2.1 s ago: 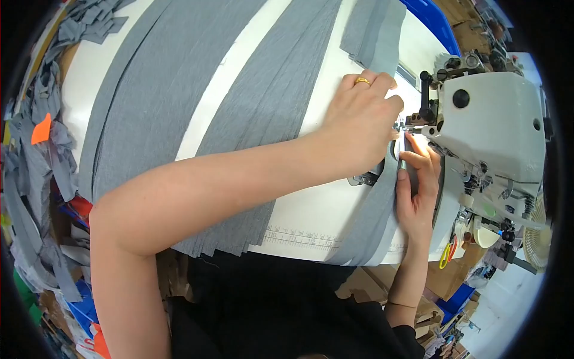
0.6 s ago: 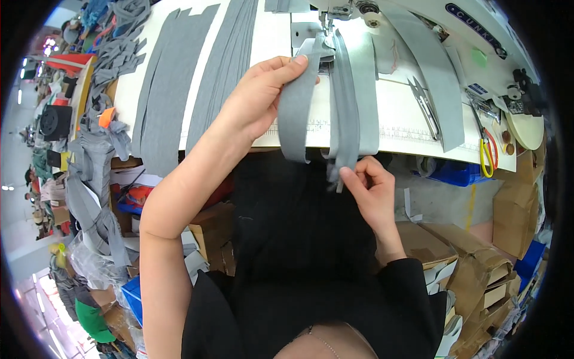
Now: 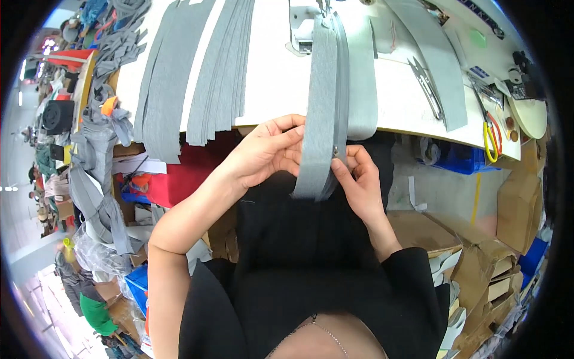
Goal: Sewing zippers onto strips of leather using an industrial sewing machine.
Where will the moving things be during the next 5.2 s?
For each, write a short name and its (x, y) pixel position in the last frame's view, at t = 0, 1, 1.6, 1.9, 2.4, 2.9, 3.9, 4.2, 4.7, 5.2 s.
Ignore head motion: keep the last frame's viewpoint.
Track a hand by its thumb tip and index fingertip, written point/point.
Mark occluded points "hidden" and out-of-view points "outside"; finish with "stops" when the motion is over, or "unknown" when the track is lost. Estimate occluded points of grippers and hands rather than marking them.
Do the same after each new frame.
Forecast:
gray fabric panel with zipper: (334, 108) (340, 142) (343, 145) (344, 146) (342, 125) (340, 112) (346, 97) (344, 93) (343, 92) (341, 74)
left hand: (300, 124)/(316, 125) (349, 200)/(349, 189) (345, 207)/(346, 189) (346, 207)/(347, 189) (323, 149)/(309, 115) (304, 69)/(318, 36) (316, 51)/(330, 42) (318, 50)/(332, 40) stops
right hand: (333, 160)/(332, 158) (343, 238)/(351, 239) (348, 237)/(344, 226) (346, 238)/(342, 228) (343, 242)/(339, 234) (337, 238)/(333, 233) (325, 234)/(318, 228) (324, 226)/(317, 220) (323, 224)/(316, 217) (324, 202)/(318, 195)

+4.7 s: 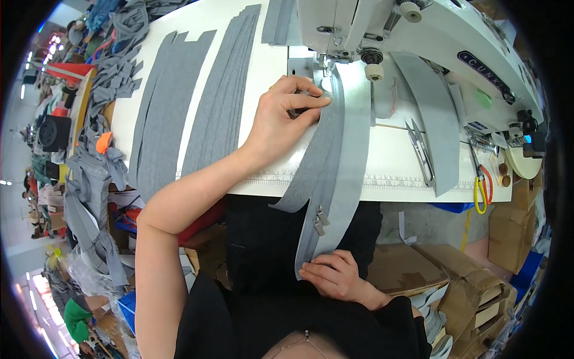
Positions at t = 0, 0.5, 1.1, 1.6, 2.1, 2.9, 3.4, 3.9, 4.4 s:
gray fabric panel with zipper: (335, 157) (335, 138) (337, 125) (337, 113) (338, 118) (338, 117) (340, 115) stops
right hand: (309, 277)/(302, 271) (311, 259)/(305, 255) (311, 247)/(307, 241) (316, 223)/(314, 215) (320, 224)/(319, 217) (333, 227)/(329, 218) (331, 227)/(326, 217) stops

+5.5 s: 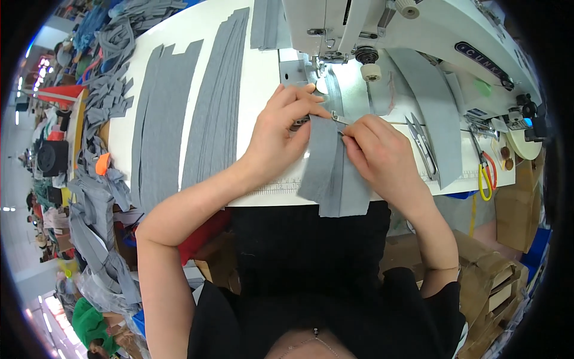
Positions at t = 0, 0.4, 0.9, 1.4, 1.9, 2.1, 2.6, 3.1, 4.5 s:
gray fabric panel with zipper: (337, 108) (336, 102) (350, 118) (342, 119) (340, 116) (340, 114) (341, 112) (341, 108) (337, 89)
left hand: (312, 132)/(328, 127) (307, 144)/(329, 139) (317, 146)/(334, 142) (329, 124)/(327, 121) (323, 116)/(319, 110) (320, 132)/(320, 118) (313, 112)/(318, 105) (312, 111)/(317, 104) (310, 116)/(328, 103)
right hand: (344, 146)/(351, 136) (343, 123)/(352, 120) (343, 70)/(354, 66) (340, 215)/(337, 194) (349, 208)/(342, 194) (346, 211)/(338, 196) (341, 213)/(335, 200) (340, 214)/(332, 200) (337, 171)/(330, 157)

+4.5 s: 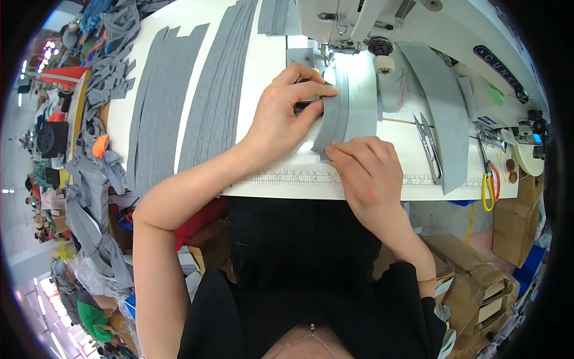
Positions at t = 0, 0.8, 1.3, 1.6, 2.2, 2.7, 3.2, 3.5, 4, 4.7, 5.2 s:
gray fabric panel with zipper: (346, 81) (348, 79) (348, 76) (348, 74) (346, 63) (296, 22) (298, 8) (293, 31) (285, 70) (277, 71) (261, 65)
left hand: (316, 106)/(336, 94) (323, 112)/(332, 99) (323, 102)/(330, 89) (329, 105)/(330, 91) (318, 82)/(315, 82) (311, 70)/(311, 69) (289, 40)/(302, 31) (258, 61)/(280, 45) (265, 107)/(271, 113) outside outside
right hand: (340, 166)/(334, 151) (340, 151)/(337, 137) (345, 138)/(342, 119) (358, 136)/(349, 121) (367, 102)/(357, 97) (367, 97)/(355, 87) (377, 93)/(369, 87) (384, 90)/(379, 82) (293, 175)/(274, 145) (284, 198)/(269, 172) (295, 184)/(272, 162)

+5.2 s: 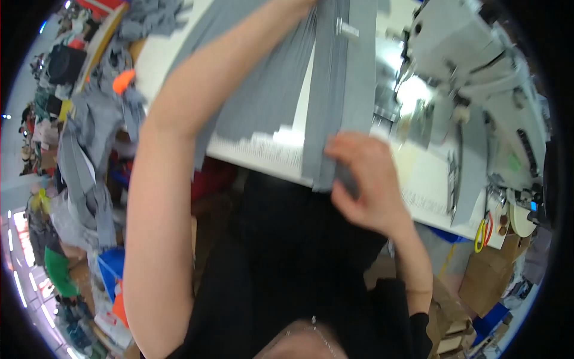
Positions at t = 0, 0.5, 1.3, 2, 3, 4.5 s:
gray fabric panel with zipper: (339, 63) (339, 88) (260, 81) (253, 87) (379, 13) hidden
light gray leather strip: (474, 162) (474, 162) (474, 162) (474, 162) (474, 162) (397, 212)
left hand: outside outside (168, 42)/(165, 35) (151, 47)/(156, 43) (381, 32)/(393, 21) (433, 181)/(433, 170)
right hand: (341, 183)/(332, 156) (371, 167)/(376, 136) (359, 141)/(387, 118) (377, 132)/(393, 117) (375, 149)/(392, 132) (436, 206)/(431, 208)

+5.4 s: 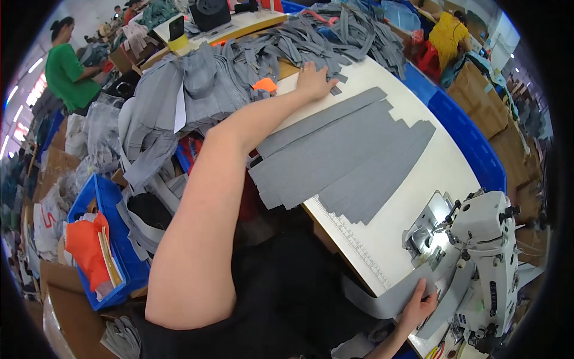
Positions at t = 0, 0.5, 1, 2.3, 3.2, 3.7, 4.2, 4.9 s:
light gray leather strip: (387, 303) (390, 305) (387, 300) (322, 336) (409, 346) (414, 334) (419, 329) (410, 324)
gray zipper with metal pulls: hidden (327, 89) (300, 89) (357, 280) (405, 324) (398, 317) (405, 316) (402, 311)
left hand: (336, 82)/(325, 67) (335, 86)/(324, 80) (314, 79)/(303, 76) (395, 231)/(393, 241) (397, 319)/(398, 313) (413, 316)/(417, 307) (420, 313)/(422, 306) (423, 303)/(424, 297)
right hand: (424, 281)/(421, 282) (426, 281)/(424, 280) (427, 280)/(425, 277) (319, 334)/(318, 331) (423, 339)/(429, 328) (430, 320)/(433, 314) (434, 318)/(440, 311) (437, 309)/(442, 306)

